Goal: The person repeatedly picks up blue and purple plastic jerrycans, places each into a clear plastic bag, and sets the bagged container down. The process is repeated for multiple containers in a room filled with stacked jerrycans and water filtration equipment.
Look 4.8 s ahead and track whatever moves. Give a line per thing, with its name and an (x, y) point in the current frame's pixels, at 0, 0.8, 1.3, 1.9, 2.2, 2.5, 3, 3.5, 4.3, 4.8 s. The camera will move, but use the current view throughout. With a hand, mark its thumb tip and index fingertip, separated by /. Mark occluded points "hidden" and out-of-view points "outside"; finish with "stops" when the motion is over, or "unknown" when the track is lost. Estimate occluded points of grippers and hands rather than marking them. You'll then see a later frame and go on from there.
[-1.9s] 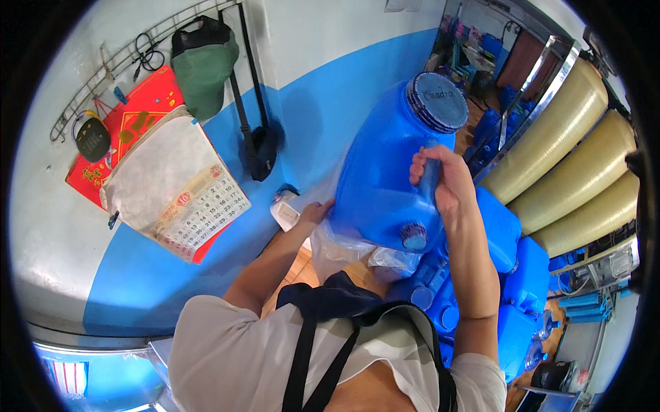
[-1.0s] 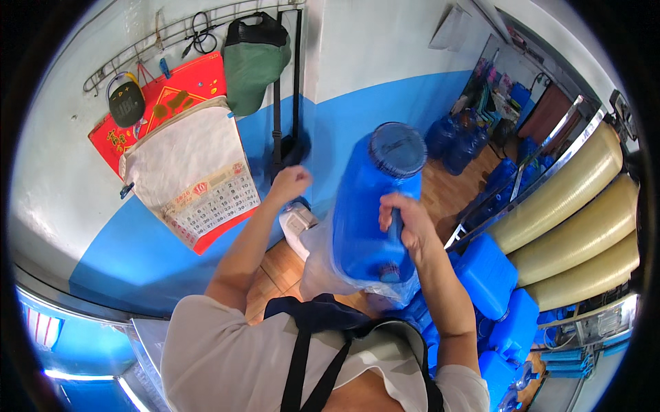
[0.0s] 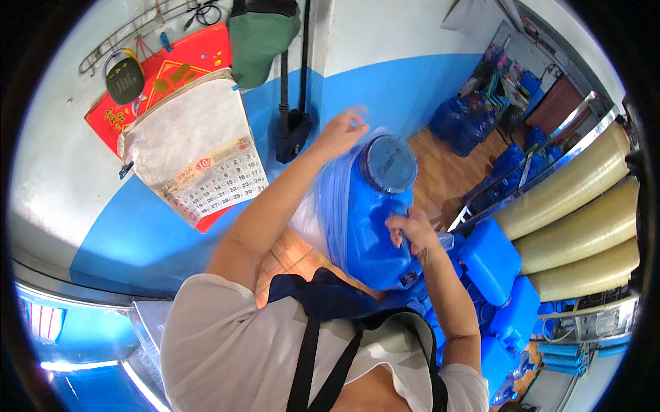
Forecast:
blue jerrycan with labeled cap: (371, 211) (439, 220) (507, 279) (506, 326) (446, 245) (470, 187) (477, 171) (459, 210) (413, 280) (413, 280)
clear plastic bag: (330, 206) (448, 229) (404, 261) (434, 276) (449, 234) (467, 184) (482, 167) (459, 207) (416, 278) (416, 278)
left hand: (367, 129)/(364, 118) (384, 265)/(385, 264) (423, 187)/(414, 188) (510, 211)/(506, 213) (468, 131)/(464, 135) (449, 122)/(446, 125) (442, 184)/(440, 184) (426, 207)/(424, 206) (403, 296)/(411, 293) (320, 375)/(321, 381)
right hand: (388, 220)/(394, 223) (405, 223)/(406, 226) (401, 282)/(402, 277) (400, 300)/(402, 293) (421, 317)/(421, 293) (400, 289)/(396, 275) (379, 254)/(376, 256) (370, 256)/(368, 256) (253, 378)/(252, 384) (178, 358)/(169, 366)

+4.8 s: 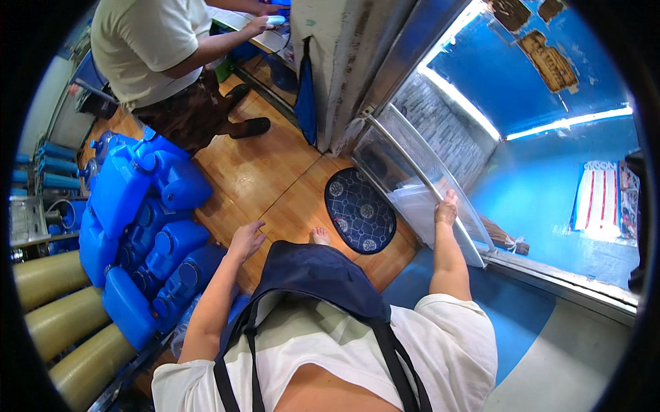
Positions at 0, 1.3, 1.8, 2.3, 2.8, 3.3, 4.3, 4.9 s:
clear plastic bag: (421, 209) (227, 233) (195, 231) (208, 256) (156, 260) (169, 271) (172, 288) (182, 289)
left hand: (264, 235)/(262, 222) (239, 232)/(247, 180) (227, 261)/(203, 239) (214, 269)/(189, 256) (155, 277)/(170, 272) (179, 262)/(181, 253) (158, 280)/(160, 273) (180, 308)/(185, 308)
right hand: (437, 203)/(448, 190) (320, 179)/(326, 199) (250, 150)/(248, 122) (230, 167)/(212, 134) (229, 228)/(192, 234) (197, 268)/(174, 251) (220, 309)/(213, 297) (174, 214)/(166, 220)

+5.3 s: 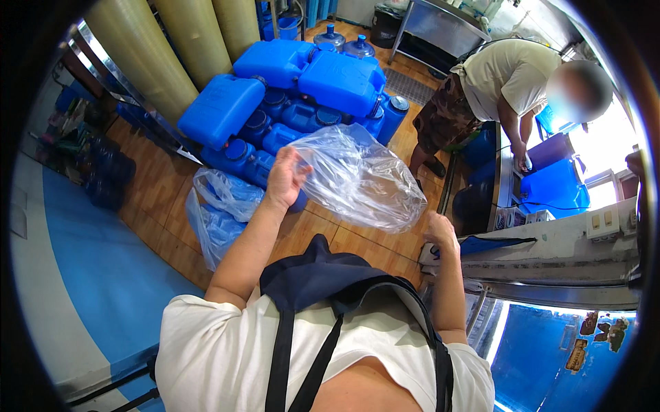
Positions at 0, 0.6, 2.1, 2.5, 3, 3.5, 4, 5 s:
clear plastic bag: (359, 177) (400, 204) (404, 189) (384, 194) (381, 94) (350, 142) (326, 225) (271, 173)
left hand: (293, 149)/(299, 151) (333, 179)/(330, 162) (346, 156)/(362, 151) (327, 214)/(320, 175) (290, 167)/(294, 139) (269, 132)/(261, 103) (260, 238)/(271, 224) (222, 199)/(208, 188)
right hand: (428, 232)/(430, 216) (427, 153)/(421, 162) (467, 187)/(473, 175) (433, 202)/(437, 176) (420, 177)/(430, 162) (428, 148)/(448, 132) (388, 207)/(384, 193) (341, 158)/(338, 146)

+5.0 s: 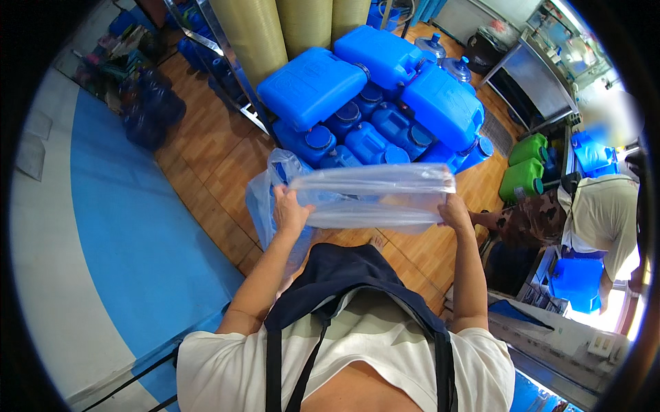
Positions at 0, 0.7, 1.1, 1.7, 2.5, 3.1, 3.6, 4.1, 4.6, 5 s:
blue jerrycan with red spigot: (311, 88) (311, 88) (312, 85) (317, 101) (329, 119) (397, 94) (461, 129) (415, 217) (491, 242) (539, 252)
clear plastic bag: (373, 196) (371, 183) (369, 161) (368, 164) (360, 186) (357, 187) (362, 208) (304, 256) (417, 225) (443, 187)
left hand: (310, 204)/(295, 186) (323, 224)/(332, 205) (355, 212)/(353, 198) (354, 212)/(353, 194) (348, 233)/(343, 216) (329, 237)/(330, 208) (326, 201)/(319, 151) (308, 206)/(335, 134) (463, 179)/(474, 172) (435, 243)/(430, 250)
right hand: (443, 206)/(442, 190) (427, 164)/(427, 172) (354, 94)/(359, 74) (363, 112)/(365, 103) (363, 157)/(362, 156) (423, 66)/(426, 84) (564, 169)/(542, 147) (504, 224)/(480, 222) (506, 244)/(501, 255) (559, 223)/(553, 229)

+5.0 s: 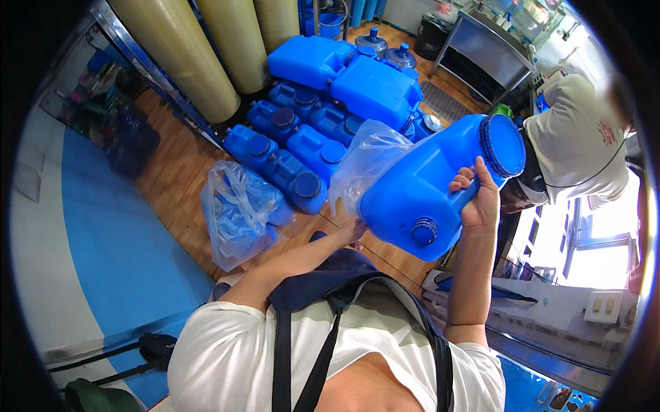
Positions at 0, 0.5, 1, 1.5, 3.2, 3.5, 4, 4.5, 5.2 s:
blue jerrycan with red spigot: (433, 187) (439, 206) (408, 227) (404, 227) (335, 242) (405, 223) (489, 205) (502, 236) (537, 218)
clear plastic bag: (366, 165) (374, 189) (358, 185) (430, 218) (329, 241) (419, 220) (517, 207) (526, 209) (552, 200)
left hand: (368, 222)/(366, 231) (408, 223)/(406, 221) (427, 170)/(422, 174) (459, 137)/(455, 149) (250, 252)/(251, 259) (323, 228)/(318, 239) (490, 227)/(485, 239) (543, 200)/(546, 177) (537, 210)/(549, 178)
right hand: (480, 158)/(475, 168) (452, 218)/(453, 223) (447, 279)/(448, 277) (442, 268)/(446, 244) (398, 225)/(388, 224) (516, 189)/(510, 168) (607, 198)/(606, 196) (621, 191)/(618, 185) (630, 222)/(631, 216)

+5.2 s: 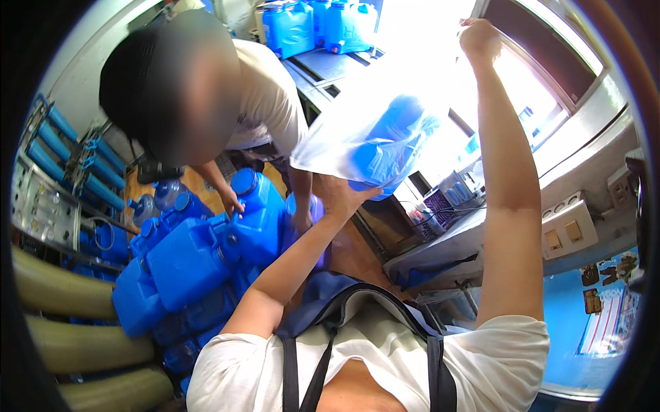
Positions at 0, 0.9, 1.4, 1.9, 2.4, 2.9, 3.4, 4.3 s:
blue jerrycan with red spigot: (387, 149) (394, 132) (394, 132) (394, 132) (394, 132) hidden hidden hidden
clear plastic bag: (376, 124) (403, 112) (403, 112) (403, 112) (403, 112) hidden hidden hidden
clear plastic bag: hidden hidden hidden (477, 359) (477, 359) (485, 362) (500, 381) outside
left hand: (378, 195)/(348, 153) (408, 128)/(383, 92) (313, 329)/(304, 325) (327, 351)/(319, 351) (349, 384)/(342, 378) (402, 392)/(399, 382) (432, 365)/(426, 363) outside
right hand: (472, 34)/(465, 26) (502, 230)/(545, 233) (481, 258)/(522, 250) (435, 344)/(448, 326) (479, 354)/(495, 341) (495, 352)/(496, 353) (490, 371)/(486, 357) (361, 380)/(350, 370)

